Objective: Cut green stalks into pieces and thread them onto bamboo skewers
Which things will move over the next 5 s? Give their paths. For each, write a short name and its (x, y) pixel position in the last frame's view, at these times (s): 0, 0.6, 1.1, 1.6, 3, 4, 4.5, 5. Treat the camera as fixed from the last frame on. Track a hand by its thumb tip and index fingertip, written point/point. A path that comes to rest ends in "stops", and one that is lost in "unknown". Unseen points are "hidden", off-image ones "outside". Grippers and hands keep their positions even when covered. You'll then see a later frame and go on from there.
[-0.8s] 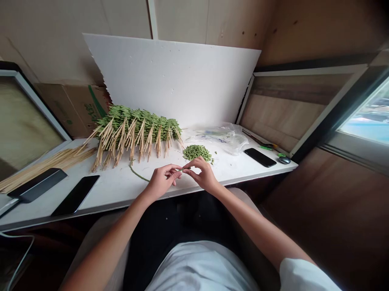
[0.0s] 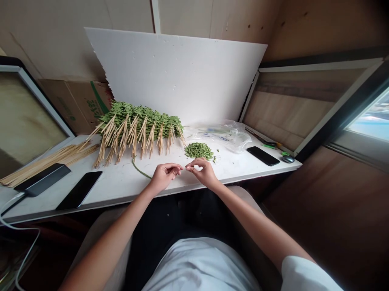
left hand: (181, 168)/(183, 170) (182, 170)/(181, 164) (183, 173)/(184, 176) (182, 169)/(183, 171) (180, 170)/(181, 163) (181, 168)/(184, 169) (181, 169)/(181, 165) (182, 171)/(182, 170)
right hand: (187, 167)/(187, 168) (188, 165)/(187, 163) (184, 171)/(182, 173) (189, 164)/(191, 164) (184, 173)/(183, 167) (196, 157)/(194, 159) (194, 164)/(195, 162) (185, 169)/(183, 168)

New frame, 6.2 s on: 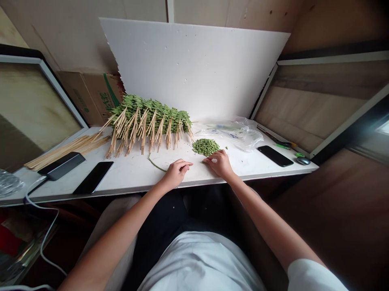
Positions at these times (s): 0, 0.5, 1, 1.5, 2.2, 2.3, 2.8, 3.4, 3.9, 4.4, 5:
left hand: (189, 166)/(194, 165) (190, 167)/(190, 158) (189, 167)/(190, 167) (189, 172)/(193, 175) (191, 167)/(194, 170) (191, 166)/(194, 167) (191, 166)/(194, 167) (191, 168)/(192, 164) (193, 169)/(194, 173) (191, 166)/(192, 168) (190, 167)/(193, 161)
right hand: (204, 158)/(206, 160) (203, 157)/(203, 160) (193, 166)/(192, 165) (193, 170)/(194, 171) (203, 159)/(203, 162) (206, 154)/(205, 157) (208, 153)/(208, 162) (193, 165)/(191, 164) (191, 167)/(193, 171) (209, 154)/(209, 155) (203, 154)/(201, 159)

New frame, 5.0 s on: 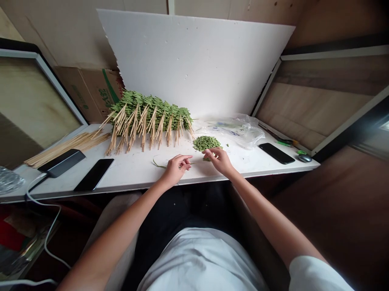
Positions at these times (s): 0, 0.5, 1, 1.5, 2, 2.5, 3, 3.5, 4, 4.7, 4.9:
long green stalk: (163, 167) (161, 172) (162, 171) (163, 172) (186, 163) (190, 163) (184, 163) (186, 160) (191, 160) (190, 165) (187, 166)
left hand: (191, 164)/(194, 158) (190, 163)/(193, 163) (189, 170)/(193, 174) (189, 164)/(196, 166) (193, 165)/(194, 158) (191, 164)/(193, 164) (190, 162)/(193, 164) (190, 162)/(191, 156) (192, 162)/(192, 161) (193, 166)/(194, 168) (193, 165)/(194, 170)
right hand: (205, 151)/(202, 156) (194, 163)/(192, 162) (193, 164)/(194, 169) (210, 151)/(209, 152) (197, 160)/(196, 161) (193, 164)/(193, 164) (201, 155)/(202, 157) (207, 151)/(207, 156) (197, 158)/(194, 158) (194, 163)/(193, 166) (194, 163)/(195, 166)

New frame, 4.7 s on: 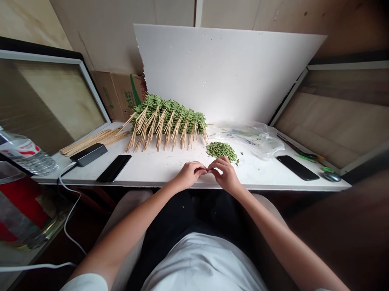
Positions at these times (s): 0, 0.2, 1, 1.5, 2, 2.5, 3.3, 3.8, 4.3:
left hand: (206, 171)/(207, 173) (207, 170)/(207, 175) (200, 165)/(205, 166) (206, 166)/(206, 166) (211, 171)/(209, 176) (207, 167)/(208, 168) (210, 169)/(208, 162) (211, 167)/(209, 171) (212, 171)/(209, 178)
right hand: (209, 168)/(207, 171) (209, 168)/(210, 171) (223, 156)/(222, 164) (213, 163)/(210, 163) (211, 168)/(211, 171) (221, 158)/(223, 162) (211, 165)/(209, 164) (211, 166)/(210, 166) (209, 168)/(209, 172)

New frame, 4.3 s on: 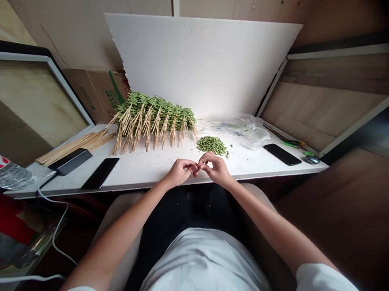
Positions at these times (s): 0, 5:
right hand: (198, 164)/(199, 167) (204, 153)/(201, 151)

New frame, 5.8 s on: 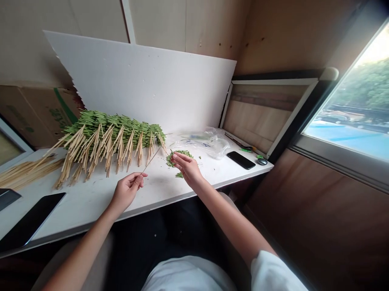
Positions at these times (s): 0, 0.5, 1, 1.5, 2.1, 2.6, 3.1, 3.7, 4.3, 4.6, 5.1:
bamboo skewer: (148, 165) (154, 170) (153, 171) (153, 172) (152, 173) (151, 174) (152, 174) (151, 175) (154, 176) (156, 176) (154, 180)
short green stalk piece: (172, 152) (175, 150) (173, 150) (173, 151) (172, 152) (173, 152) (172, 153) (173, 154) (174, 156) (174, 158) (157, 173)
left hand: (144, 176)/(146, 177) (147, 181)/(145, 180) (148, 182)/(147, 183) (148, 181)/(147, 183) (148, 182)/(146, 183) (147, 181)/(146, 184) (148, 182)/(147, 184) (147, 182)/(147, 184) (150, 183)/(151, 184) (152, 184)/(153, 185) (153, 184)/(155, 185)
right hand: (173, 155)/(174, 154) (178, 150)/(177, 151) (177, 150)/(175, 151) (176, 152)/(176, 152) (174, 153)/(173, 154) (175, 152)/(173, 154) (173, 154)/(172, 156) (174, 154)/(173, 156) (175, 155)/(173, 157) (172, 157)/(172, 160) (158, 171)/(157, 173)

